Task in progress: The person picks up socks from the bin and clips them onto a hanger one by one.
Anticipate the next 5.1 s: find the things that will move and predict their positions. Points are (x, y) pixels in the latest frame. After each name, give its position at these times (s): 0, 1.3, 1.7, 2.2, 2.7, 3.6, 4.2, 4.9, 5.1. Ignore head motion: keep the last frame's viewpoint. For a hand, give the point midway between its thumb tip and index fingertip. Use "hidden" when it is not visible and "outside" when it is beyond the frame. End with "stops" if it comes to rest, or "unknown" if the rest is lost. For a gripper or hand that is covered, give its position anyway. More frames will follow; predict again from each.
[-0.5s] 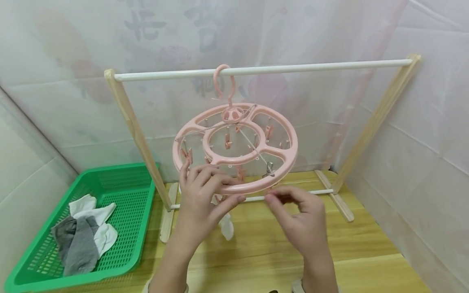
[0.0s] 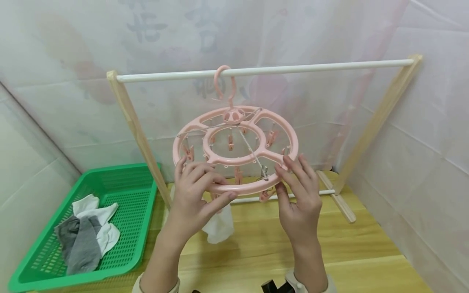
left hand: (238, 193) (242, 198) (233, 191) (227, 188) (225, 187) (227, 190) (131, 198) (107, 215) (113, 224)
right hand: (285, 174) (266, 191) (259, 192) (267, 198) (253, 198) (235, 211) stops

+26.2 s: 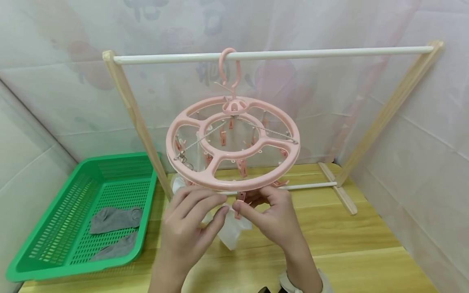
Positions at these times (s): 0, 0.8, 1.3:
white ankle sock: (232, 230) (245, 222) hidden
left hand: (236, 204) (230, 189) unknown
right hand: (244, 202) (262, 201) unknown

